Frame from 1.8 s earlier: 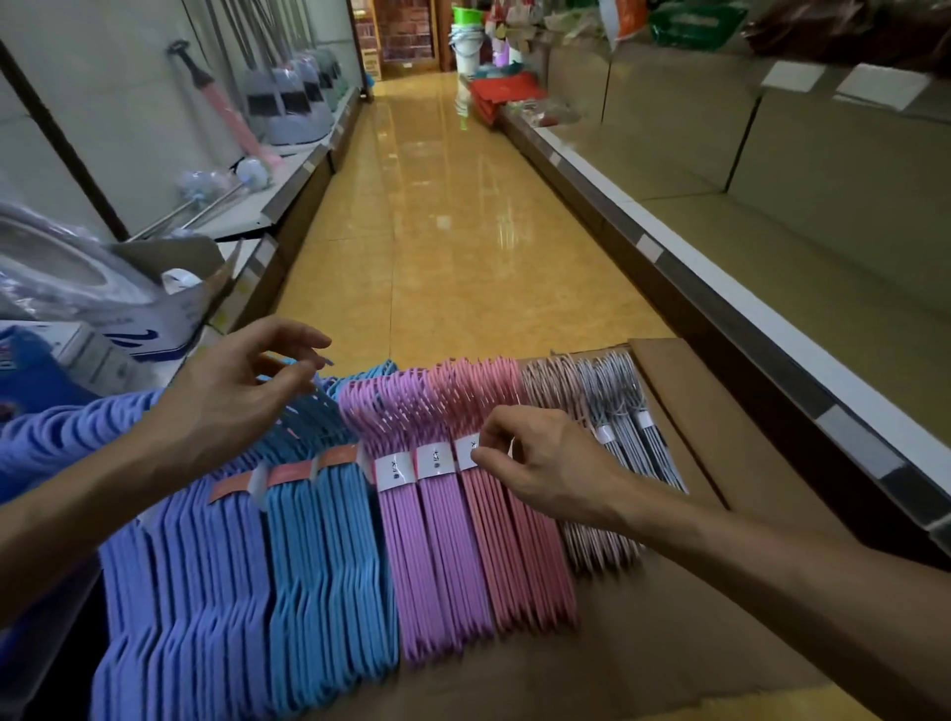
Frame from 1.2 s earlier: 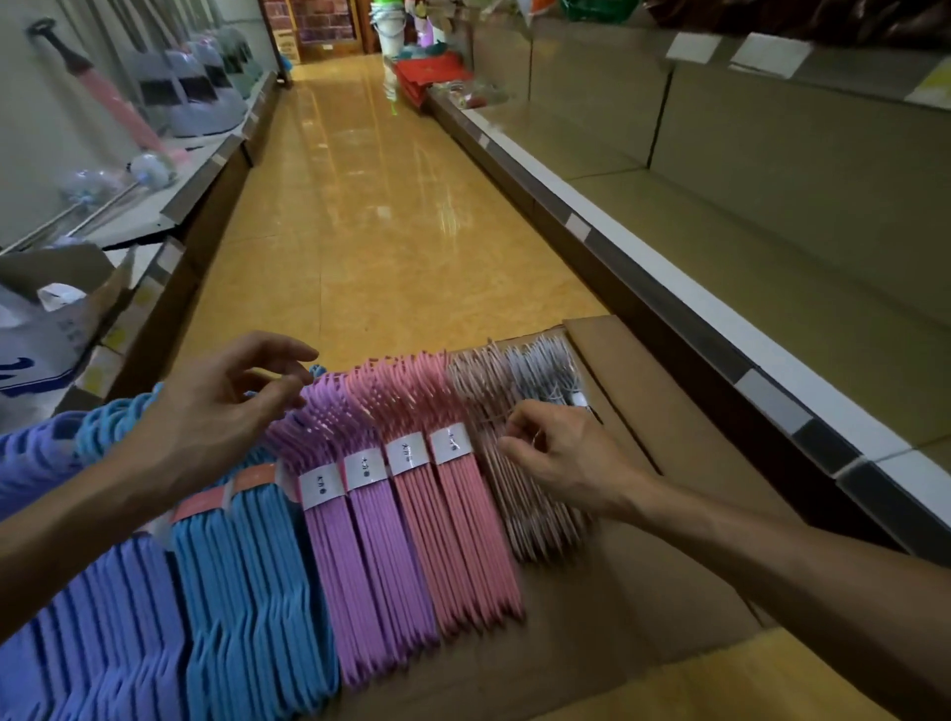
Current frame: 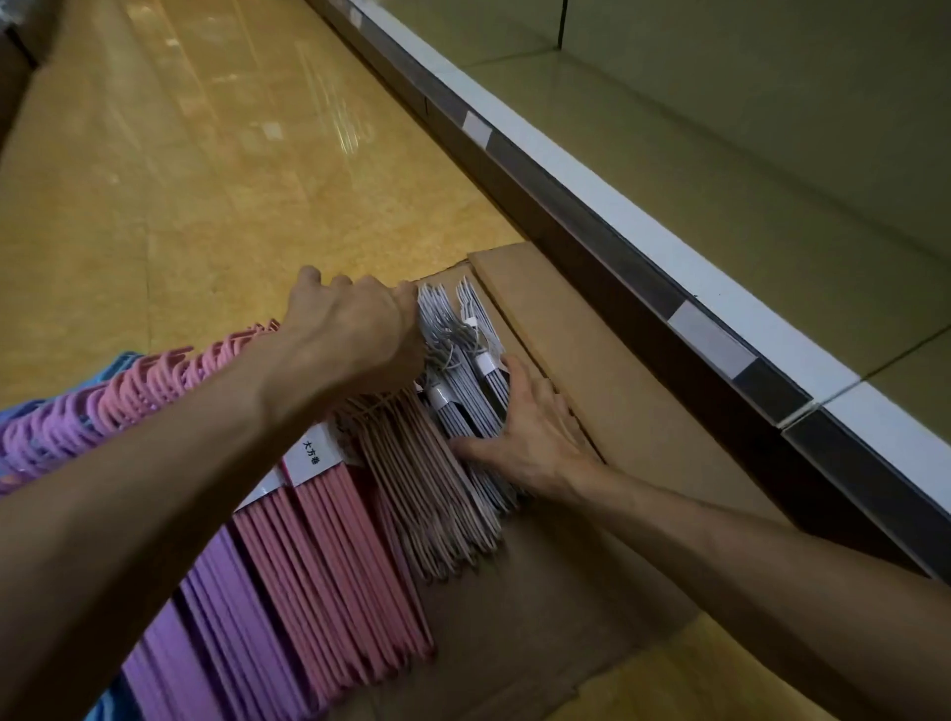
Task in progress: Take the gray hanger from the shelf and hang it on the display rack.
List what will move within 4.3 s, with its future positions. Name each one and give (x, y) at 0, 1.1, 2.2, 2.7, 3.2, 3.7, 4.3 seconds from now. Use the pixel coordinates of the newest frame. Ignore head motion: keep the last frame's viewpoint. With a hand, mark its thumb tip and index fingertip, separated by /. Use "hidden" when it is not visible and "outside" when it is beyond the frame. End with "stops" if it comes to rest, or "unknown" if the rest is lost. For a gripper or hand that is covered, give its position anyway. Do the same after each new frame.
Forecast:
bundle of gray hangers: (467, 389) (491, 346) (445, 194) outside hidden hidden hidden
left hand: (412, 317)/(394, 301) (502, 293)/(484, 263) (355, 183)/(276, 133) (85, 79)/(91, 117) unknown
right hand: (450, 442)/(506, 347) (455, 380)/(525, 337) (455, 258)/(495, 212) (289, 222)/(316, 187) unknown

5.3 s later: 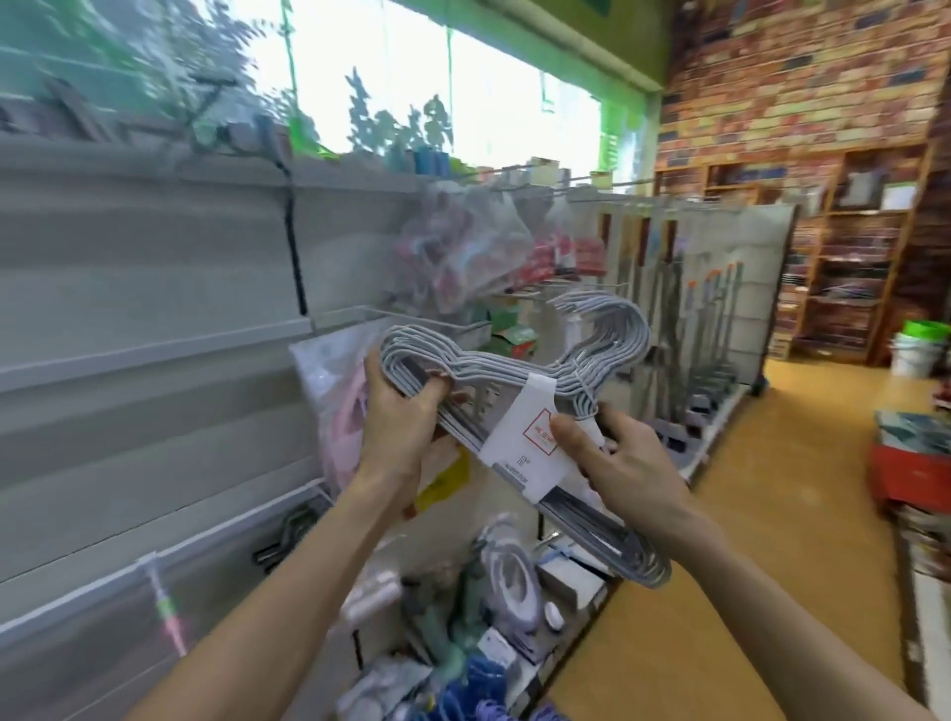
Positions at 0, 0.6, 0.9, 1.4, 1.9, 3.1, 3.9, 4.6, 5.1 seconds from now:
bundle of gray hangers: (532, 431) (305, 414) (128, 416) outside outside outside outside outside outside
left hand: (451, 374)/(416, 340) (78, 365)/outside outside unknown
right hand: (560, 417)/(555, 418) (259, 414)/(261, 401) outside outside unknown

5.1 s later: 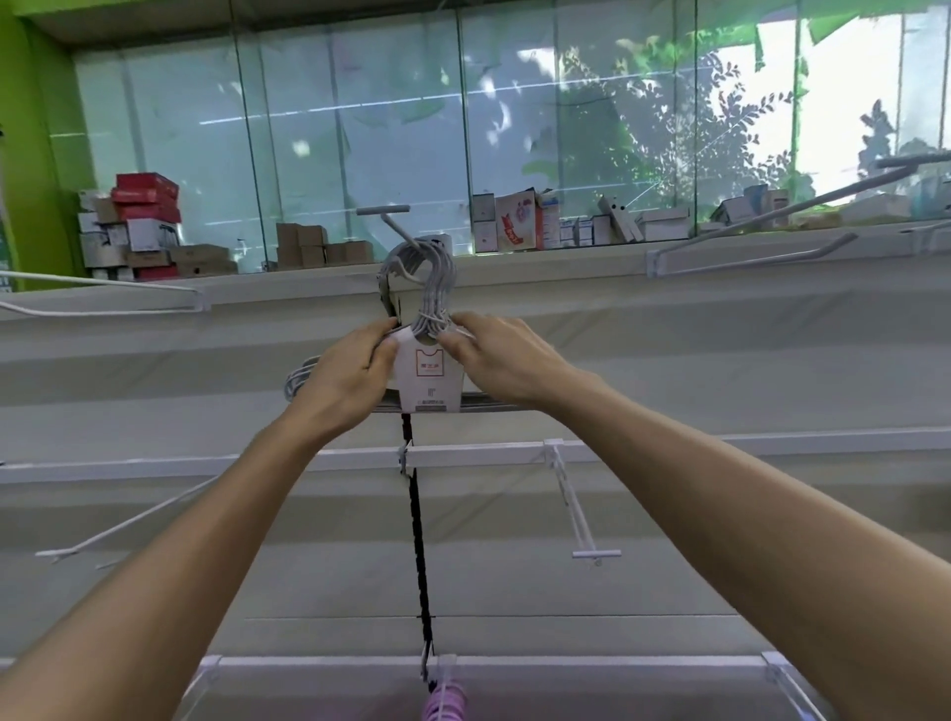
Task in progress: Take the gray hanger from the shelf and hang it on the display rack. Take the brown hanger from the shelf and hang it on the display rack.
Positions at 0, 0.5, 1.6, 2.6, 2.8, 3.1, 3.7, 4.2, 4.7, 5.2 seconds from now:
bundle of gray hangers: (429, 366) (453, 361) (444, 362) (444, 362) hidden hidden hidden hidden hidden hidden
left hand: (394, 337)/(394, 316) (395, 342)/(403, 326) (416, 345)/(425, 333) outside outside unknown
right hand: (438, 329)/(449, 339) (445, 320)/(447, 340) (494, 349)/(503, 334) outside outside unknown

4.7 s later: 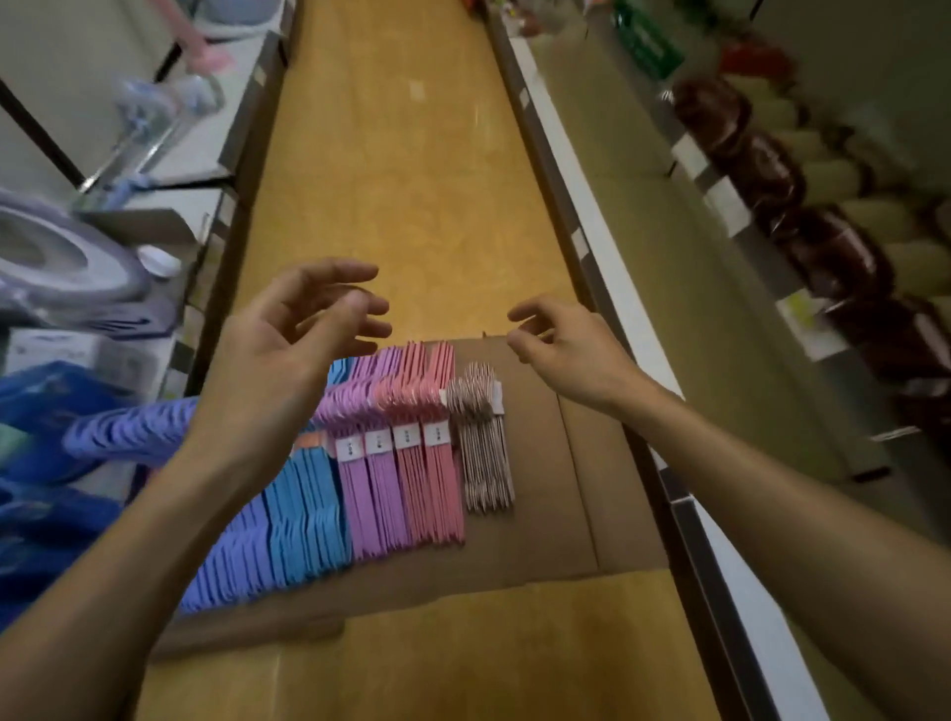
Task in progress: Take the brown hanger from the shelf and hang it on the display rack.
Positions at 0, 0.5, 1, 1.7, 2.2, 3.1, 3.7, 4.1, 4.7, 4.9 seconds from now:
bundle of brown hangers: (481, 436) (481, 436) (481, 436) (489, 439) (491, 435) (531, 396) (452, 365) (413, 359) (303, 153) outside
left hand: (357, 295)/(371, 270) (432, 391)/(436, 372) (453, 397)/(456, 388) (481, 390)/(480, 377) (497, 394)/(498, 381) (474, 392)/(468, 381) (403, 356)/(392, 352) (359, 366)/(350, 354) (110, 13)/(166, 86) unknown
right hand: (510, 327)/(508, 310) (521, 393)/(524, 380) (516, 418)/(518, 410) (484, 440)/(492, 435) (457, 447)/(514, 417) (529, 420)/(542, 389) (474, 407)/(460, 390) (439, 403)/(432, 399) (345, 144)/(305, 84) unknown

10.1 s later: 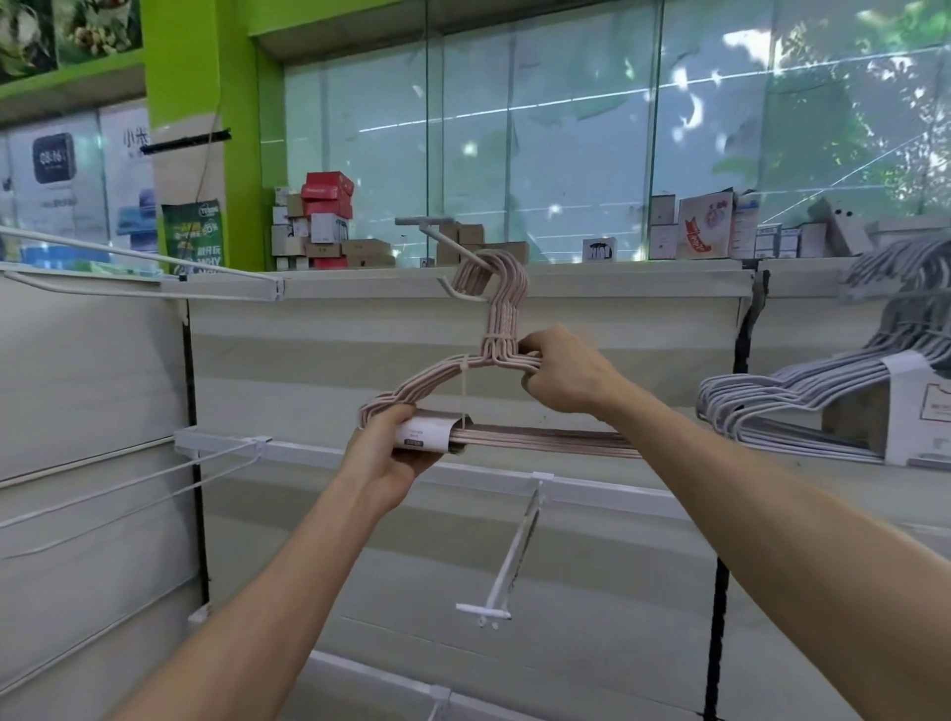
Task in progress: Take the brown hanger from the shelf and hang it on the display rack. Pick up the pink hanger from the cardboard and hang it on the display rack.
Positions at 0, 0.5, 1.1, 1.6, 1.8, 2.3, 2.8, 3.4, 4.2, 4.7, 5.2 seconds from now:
left hand: (422, 415)/(423, 412) (395, 400)/(374, 358) (460, 394)/(466, 366) (709, 410)/(742, 391) outside unknown
right hand: (539, 375)/(518, 377) (517, 391)/(519, 371) (600, 448)/(596, 407) (890, 602)/(857, 567) outside unknown

